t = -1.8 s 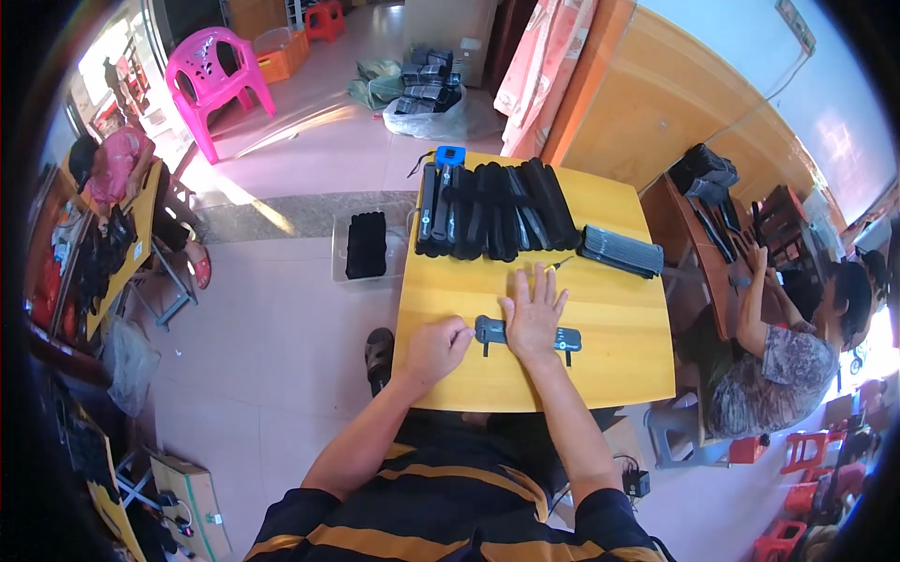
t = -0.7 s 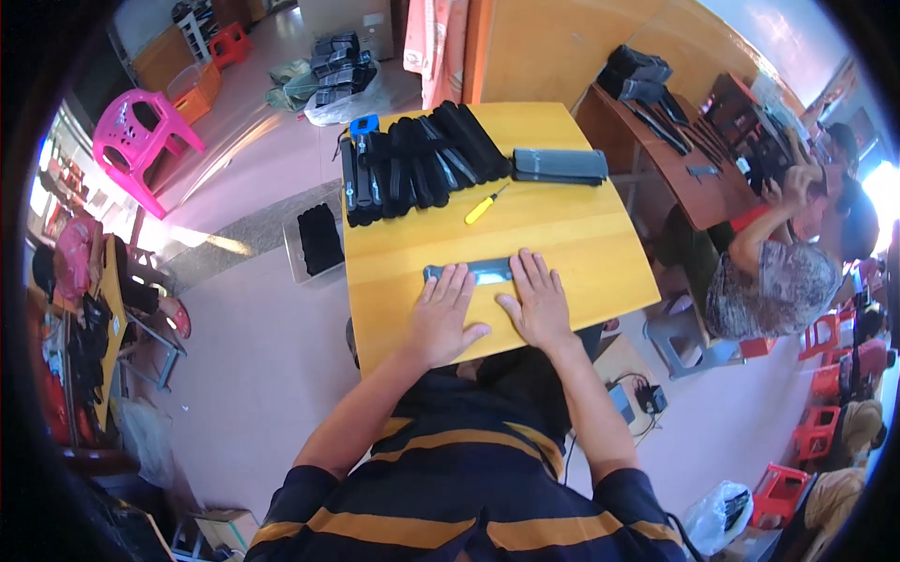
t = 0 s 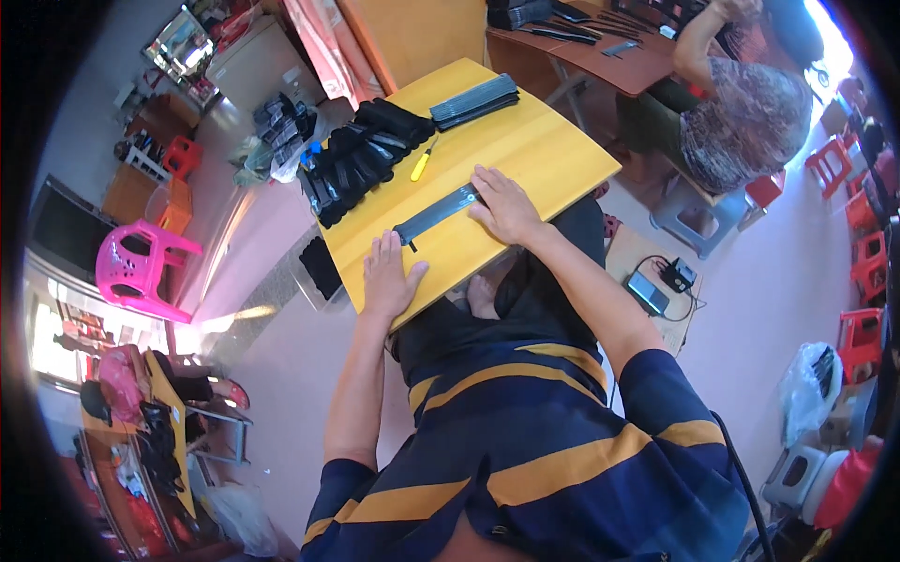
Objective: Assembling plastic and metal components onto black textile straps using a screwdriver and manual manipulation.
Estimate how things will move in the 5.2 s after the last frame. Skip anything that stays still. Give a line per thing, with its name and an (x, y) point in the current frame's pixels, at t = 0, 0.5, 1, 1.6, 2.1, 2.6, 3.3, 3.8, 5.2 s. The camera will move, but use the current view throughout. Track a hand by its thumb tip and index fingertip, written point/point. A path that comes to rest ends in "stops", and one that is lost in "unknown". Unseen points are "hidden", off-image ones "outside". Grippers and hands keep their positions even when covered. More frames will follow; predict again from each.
left hand: (424, 266)/(393, 234) (423, 262)/(392, 232) (433, 264)/(399, 236) (440, 262)/(406, 235) (440, 261)/(404, 235) (443, 260)/(406, 232) (436, 273)/(399, 242) stops
right hand: (470, 212)/(476, 177) (483, 204)/(488, 183) (491, 206)/(496, 184) (427, 188)/(422, 156) (493, 160)/(488, 139) (501, 150)/(502, 135) (494, 167)/(494, 148) (378, 147)/(366, 132) (392, 88)/(390, 94)

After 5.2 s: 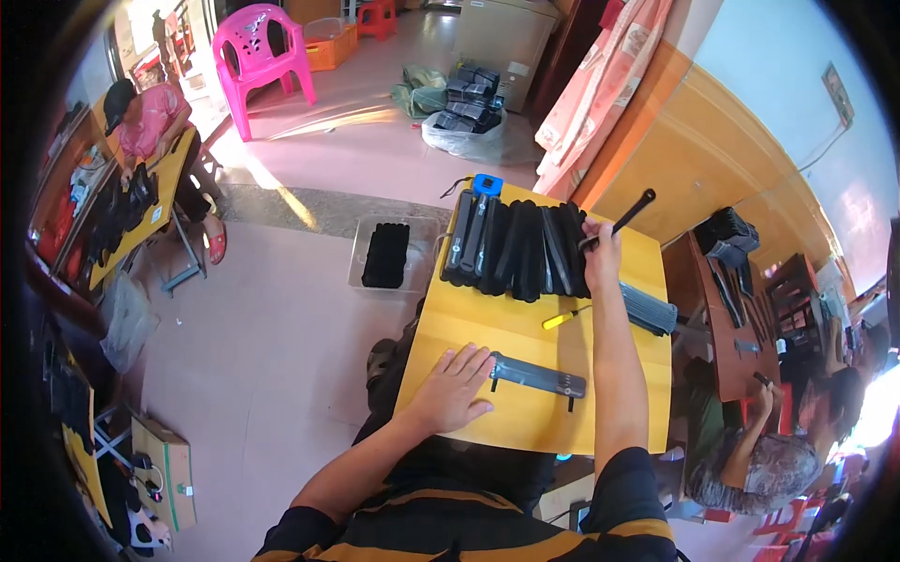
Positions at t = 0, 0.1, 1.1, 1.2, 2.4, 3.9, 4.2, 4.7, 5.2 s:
gray and black padded strap with logo: (619, 222) (623, 229) (606, 220) (608, 221) (482, 416) (529, 423) (545, 412) (531, 433) (532, 429)
right hand: (602, 221)/(595, 221) (612, 224)/(602, 225) (602, 224)/(591, 220) (601, 223)/(590, 219) (505, 425)/(511, 437) (560, 404)/(557, 385) (535, 414)/(540, 393) (511, 427)/(515, 415) (504, 423)/(511, 407)

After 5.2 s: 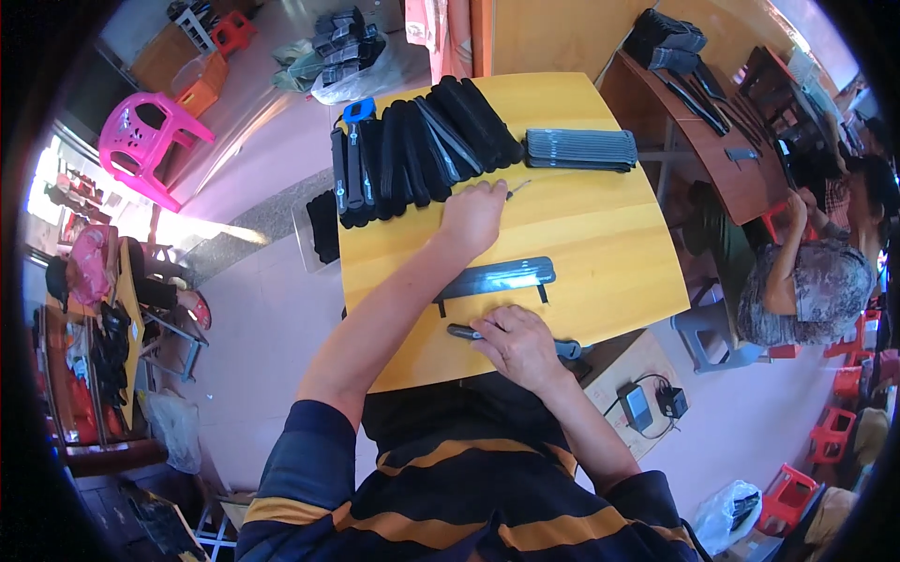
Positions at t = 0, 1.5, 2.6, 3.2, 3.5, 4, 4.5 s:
gray and black padded strap with logo: (513, 340) (501, 338) (500, 337) (496, 340) (494, 340) (499, 341) (494, 337)
left hand: (496, 210)/(498, 188) (433, 372)/(445, 350) (424, 366)/(442, 346) (410, 371)/(428, 351) stops
right hand: (481, 346)/(478, 325) (473, 346)/(470, 337) (474, 348)/(473, 340) (473, 349)/(474, 342) (474, 349)/(475, 342) (476, 349)/(476, 342) (452, 357)/(454, 346)

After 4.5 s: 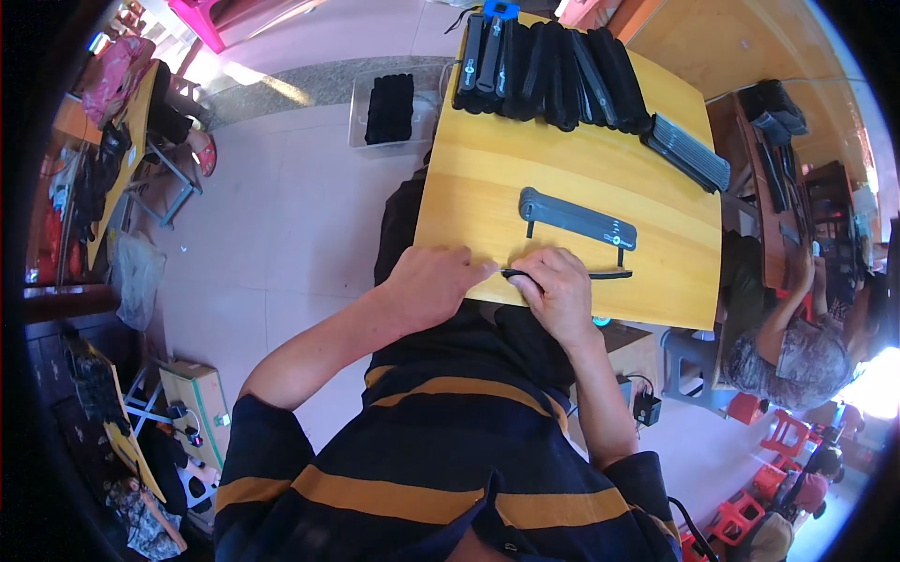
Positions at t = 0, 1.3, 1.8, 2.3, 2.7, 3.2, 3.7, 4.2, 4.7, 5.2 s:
yellow-handled screwdriver: hidden (495, 270) (494, 266) (493, 267) (469, 278) (502, 273) (505, 270) (506, 272) (506, 279) (500, 277)
left hand: (464, 280)/(490, 265) (466, 282)/(489, 266) (466, 281)/(481, 268) (464, 278)/(483, 266) (472, 289)/(480, 271) (518, 287)/(517, 290) (517, 287)/(515, 292) (518, 282)/(512, 286) (517, 286)/(507, 285) (512, 286)/(501, 283)
right hand: (513, 281)/(521, 271) (511, 276)/(520, 274) (512, 272)/(521, 269) (512, 273)/(522, 268) (515, 277)/(523, 273) (527, 285)/(533, 279) (528, 285)/(533, 278) (531, 281)/(536, 278) (527, 277)/(532, 278) (523, 271)/(526, 276)

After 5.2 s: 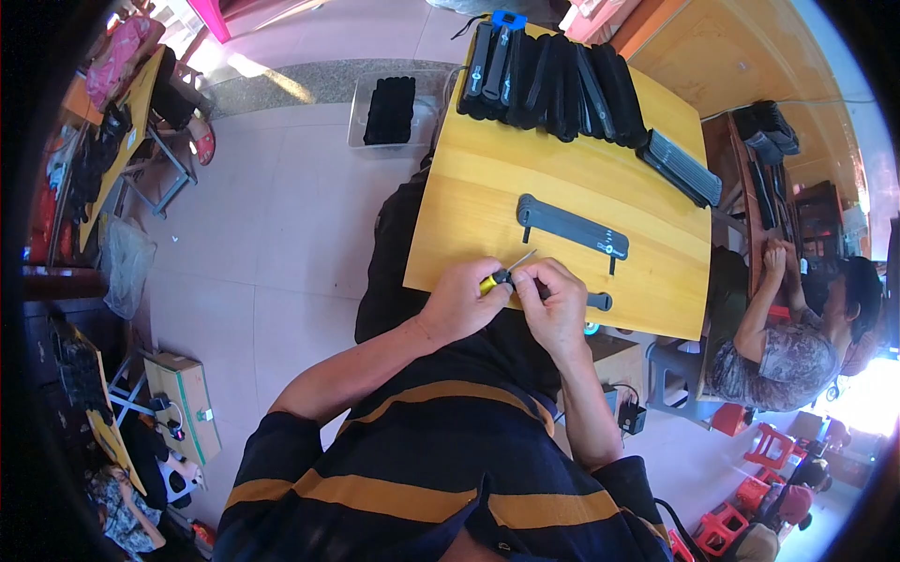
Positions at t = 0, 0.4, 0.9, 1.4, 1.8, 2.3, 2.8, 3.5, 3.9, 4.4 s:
yellow-handled screwdriver: (495, 280) (496, 281) (501, 274) (497, 273) (496, 281) (498, 297) (500, 318) (470, 313) (299, 249) (302, 257)
gray and black padded strap with logo: (557, 294) (563, 296) (564, 304) (567, 293) (556, 309) hidden hidden (530, 341) (369, 224) (412, 279)
thin black strap with buckle: hidden hidden hidden hidden hidden hidden hidden (555, 342) (761, 350) (697, 225)
left hand: (506, 289)/(496, 286) (511, 292)/(495, 290) (512, 289)/(507, 297) (503, 290)/(500, 302) (509, 296)/(500, 308) (516, 306)/(503, 307) (521, 343)/(508, 327) (507, 322)/(486, 340) (291, 224)/(302, 240) (307, 238)/(315, 265)
right hand: (518, 274)/(521, 279) (516, 273)/(522, 277) (521, 278)/(525, 282) (513, 280)/(518, 284) (518, 289)/(533, 301) (517, 299)/(524, 304) (523, 322)/(527, 328) (562, 337)/(553, 366) (783, 375)/(773, 388) (731, 260)/(715, 270)

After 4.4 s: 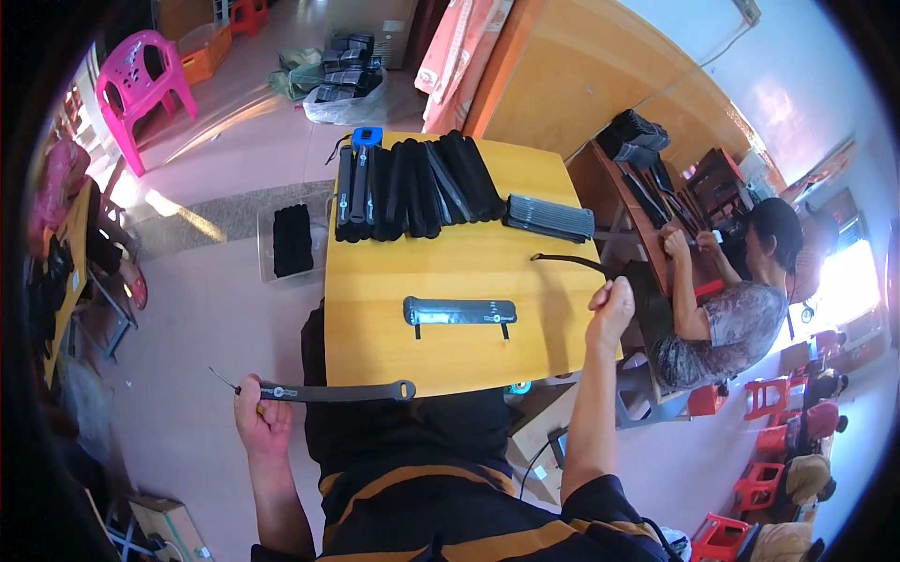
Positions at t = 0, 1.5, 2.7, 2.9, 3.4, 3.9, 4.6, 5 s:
yellow-handled screwdriver: (242, 392) (298, 383) (304, 386) (308, 383) (317, 384) (348, 370) hidden hidden
gray and black padded strap with logo: (335, 393) (390, 395) (395, 399) (397, 397) (404, 401) (411, 375) (434, 364) (436, 360)
thin black strap with buckle: (577, 261) (550, 295) (560, 271) (561, 268) (554, 264) (542, 267) stops
left hand: (242, 376)/(254, 397) (314, 372)/(316, 397) (321, 379)/(323, 403) (324, 377)/(326, 401) (336, 379)/(339, 392) (365, 364)/(369, 386) (364, 386)/(373, 367) (364, 393)/(372, 370)
right hand: (620, 277)/(608, 292) (553, 335)/(562, 335) (560, 294)/(565, 288) (554, 292)/(556, 276) (537, 280)/(543, 261) (415, 383)/(412, 371) (415, 372)/(412, 357) (404, 369)/(401, 360)

